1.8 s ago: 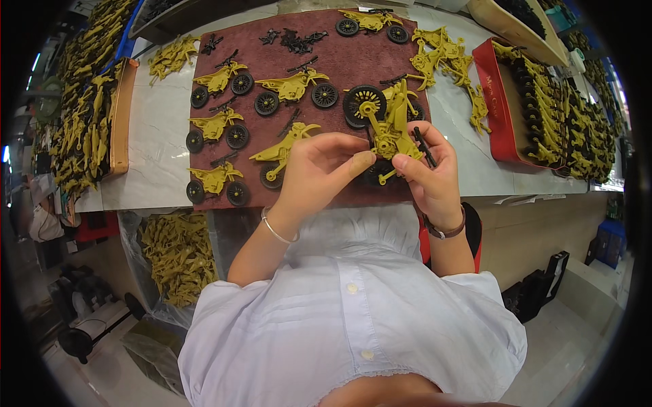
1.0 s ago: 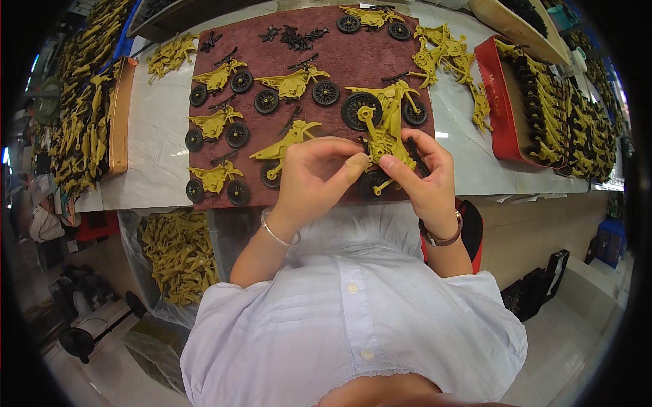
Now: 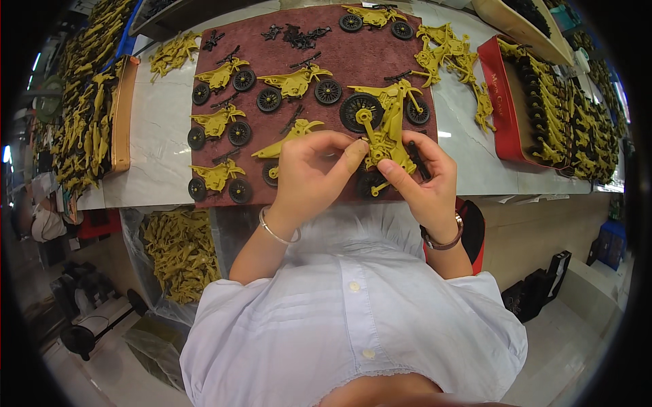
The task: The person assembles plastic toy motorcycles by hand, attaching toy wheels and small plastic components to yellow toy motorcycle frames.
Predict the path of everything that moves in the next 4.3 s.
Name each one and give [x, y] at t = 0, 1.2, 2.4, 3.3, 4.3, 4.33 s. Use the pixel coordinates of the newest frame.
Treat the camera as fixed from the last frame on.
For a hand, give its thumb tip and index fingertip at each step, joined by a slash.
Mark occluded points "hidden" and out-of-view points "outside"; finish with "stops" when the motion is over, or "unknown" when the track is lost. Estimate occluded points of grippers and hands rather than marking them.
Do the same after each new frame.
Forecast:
yellow toy motorcycle: [387, 140] [380, 159] [363, 153] [384, 62] [382, 101] [380, 101]
yellow toy motorcycle: [388, 97] [388, 97] [388, 97] [390, 117] [398, 126] [398, 125]
left hand: [362, 152]/[361, 146] [354, 162]/[359, 129] [361, 172]/[360, 136] [379, 79]/[394, 48] [392, 141]/[404, 98] [393, 140]/[404, 98]
right hand: [381, 168]/[389, 138] [389, 176]/[396, 140] [404, 166]/[410, 118] [416, 132]/[433, 106] [426, 144]/[442, 119] [426, 143]/[443, 119]

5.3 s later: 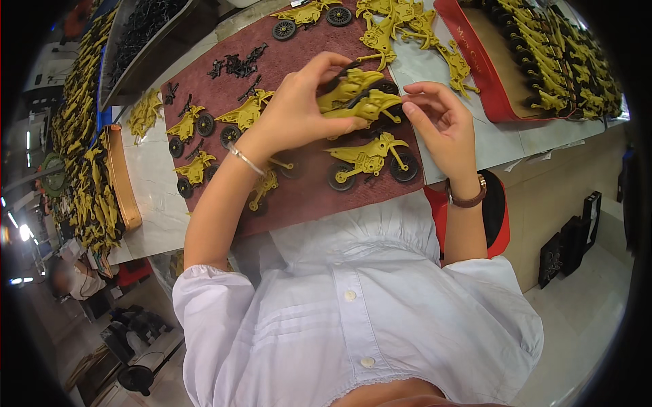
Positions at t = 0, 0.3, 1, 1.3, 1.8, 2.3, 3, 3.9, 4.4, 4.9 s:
yellow toy motorcycle: [369, 107] [358, 99] stops
yellow toy motorcycle: [309, 13] [309, 13] [307, 12] [288, 18] [321, 4] [316, 48] [320, 139] [334, 153] [336, 137] [332, 145]
yellow motorcycle frame half: [378, 40] [378, 40] [378, 28] [389, 40] [393, 37] [385, 9] [315, 139] [325, 155] hidden hidden
left hand: [364, 121]/[352, 63] [341, 53]/[324, 33] [292, 18]/[284, 14] [264, 17]/[270, 17] [302, 0]/[314, 1] [267, 39]/[304, 36] [276, 130]/[313, 119] [319, 161]/[322, 138] [317, 176]/[318, 168] [313, 177]/[313, 174]
right hand: [410, 108]/[412, 91] [389, 49]/[407, 48] [397, 44]/[399, 27] [402, 54]/[408, 37] [409, 51]/[412, 37] [416, 34]/[427, 10] [360, 139]/[347, 120] [364, 160]/[356, 125] [345, 165]/[345, 135] [338, 170]/[341, 139]

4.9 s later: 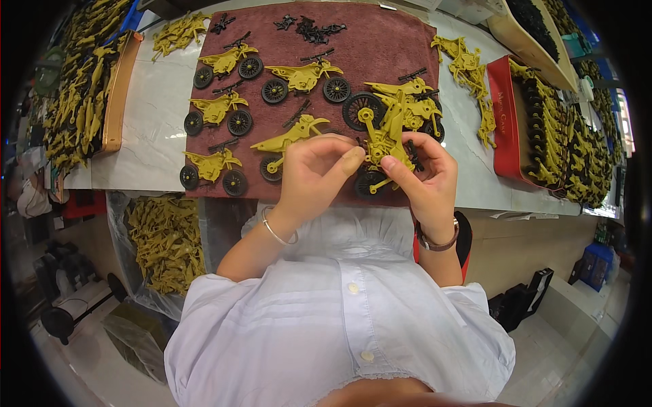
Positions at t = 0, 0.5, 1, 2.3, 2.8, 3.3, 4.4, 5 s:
yellow toy motorcycle: [386, 139] [393, 141] [387, 151] [374, 160] [379, 158] [406, 44] [394, 47] [394, 47]
yellow toy motorcycle: [304, 78] [304, 78] [304, 78] [304, 78] [304, 78] [304, 78] [313, 71] [344, 115]
yellow motorcycle frame half: [487, 121] [487, 121] [487, 121] [487, 121] [487, 121] [487, 121] [463, 132] [383, 100]
left hand: [358, 160]/[359, 158] [371, 163]/[367, 151] [366, 167]/[365, 134] [363, 178]/[365, 151] [361, 177]/[374, 148] [401, 52]/[400, 31] [293, 58]/[282, 60] [307, 85]/[326, 93]
right hand: [386, 163]/[395, 138] [389, 169]/[398, 142] [384, 176]/[397, 151] [374, 177]/[409, 130] [395, 172]/[425, 125] [466, 132]/[497, 112] [472, 149]/[479, 144] [413, 125]/[429, 107]

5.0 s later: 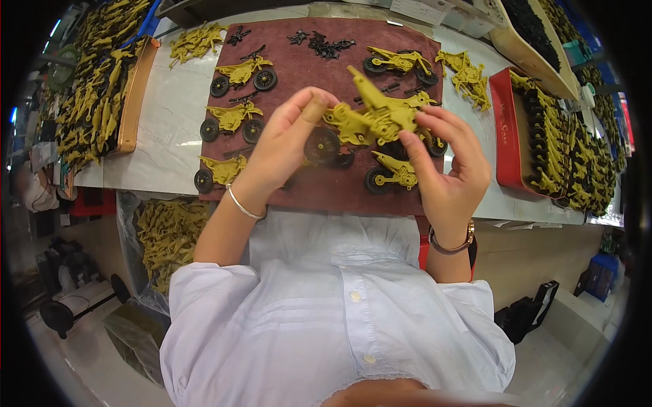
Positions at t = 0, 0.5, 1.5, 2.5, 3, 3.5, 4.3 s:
yellow toy motorcycle: [351, 126] [369, 147] [389, 143] [388, 145] [386, 144] [394, 151] [408, 154]
yellow motorcycle frame half: [387, 112] [371, 141] [388, 141] hidden hidden hidden hidden
left hand: [318, 98]/[336, 105] [330, 109]/[351, 121] [366, 146]/[361, 117] [361, 165]/[361, 158] [358, 157]/[358, 141] [365, 170]/[360, 140] [376, 180]/[374, 167]
right hand: [415, 136]/[430, 118] [398, 152]/[404, 133] [403, 151]/[403, 130] [382, 166]/[387, 144] [381, 166]/[385, 143] [383, 172]/[395, 152] [390, 180]/[392, 150]

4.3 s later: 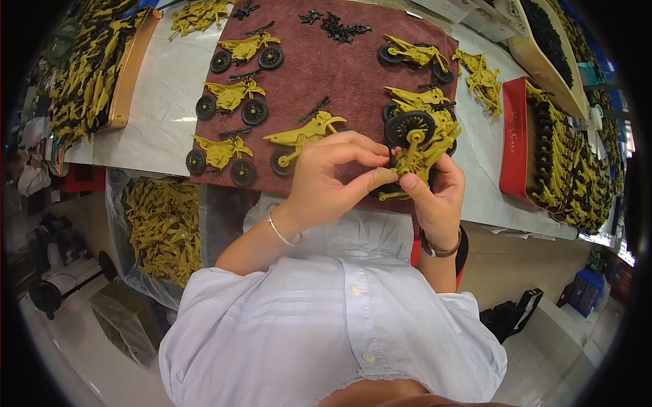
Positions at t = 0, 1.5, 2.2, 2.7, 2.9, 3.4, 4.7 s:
yellow toy motorcycle: [420, 153] [398, 167] [408, 181] [397, 157] [392, 163] [397, 158] [389, 151]
left hand: [386, 178]/[385, 163] [395, 184]/[402, 154] [400, 188]/[408, 167] [384, 164]/[385, 128] [375, 176]/[378, 145] [380, 179]/[381, 151] [388, 175]/[384, 139]
right hand: [401, 180]/[405, 148] [377, 186]/[385, 160] [407, 193]/[414, 168] [403, 182]/[413, 141] [408, 174]/[417, 142] [405, 170]/[421, 132] [411, 167]/[424, 140]

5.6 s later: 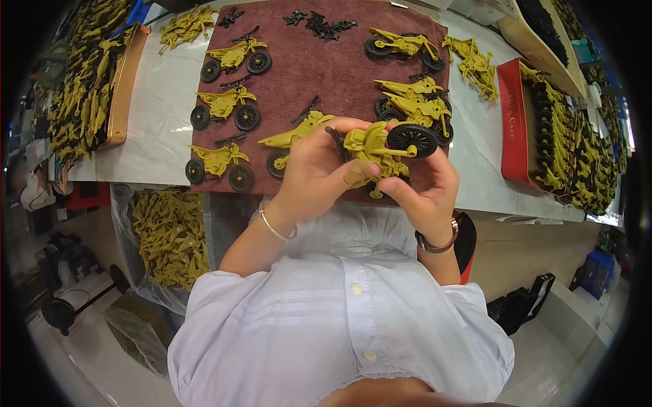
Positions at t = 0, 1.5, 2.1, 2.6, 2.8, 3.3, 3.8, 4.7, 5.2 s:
yellow toy motorcycle: [377, 148] [325, 79] stops
yellow toy motorcycle: [234, 57] [233, 59] [252, 41] [372, 153] [378, 167] [383, 188] [382, 171] [389, 163] [399, 141]
yellow motorcycle frame half: [484, 79] [484, 79] [499, 139] [488, 146] [478, 191] [389, 183] [385, 168] [390, 164] [402, 141]
left hand: [378, 179]/[373, 126] [211, 68]/[211, 64] [202, 56]/[226, 46] [323, 130]/[348, 128] [327, 141]/[355, 138] [331, 138]/[372, 141] [336, 138]/[372, 142] [369, 173]/[376, 145] [372, 164]/[373, 150]
right hand: [388, 177]/[397, 133] [501, 125]/[504, 122] [495, 146]/[503, 136] [483, 149]/[493, 140] [469, 165]/[485, 147] [414, 181]/[417, 159] [411, 172]/[411, 149] [406, 174]/[405, 145] [397, 172]/[404, 139]

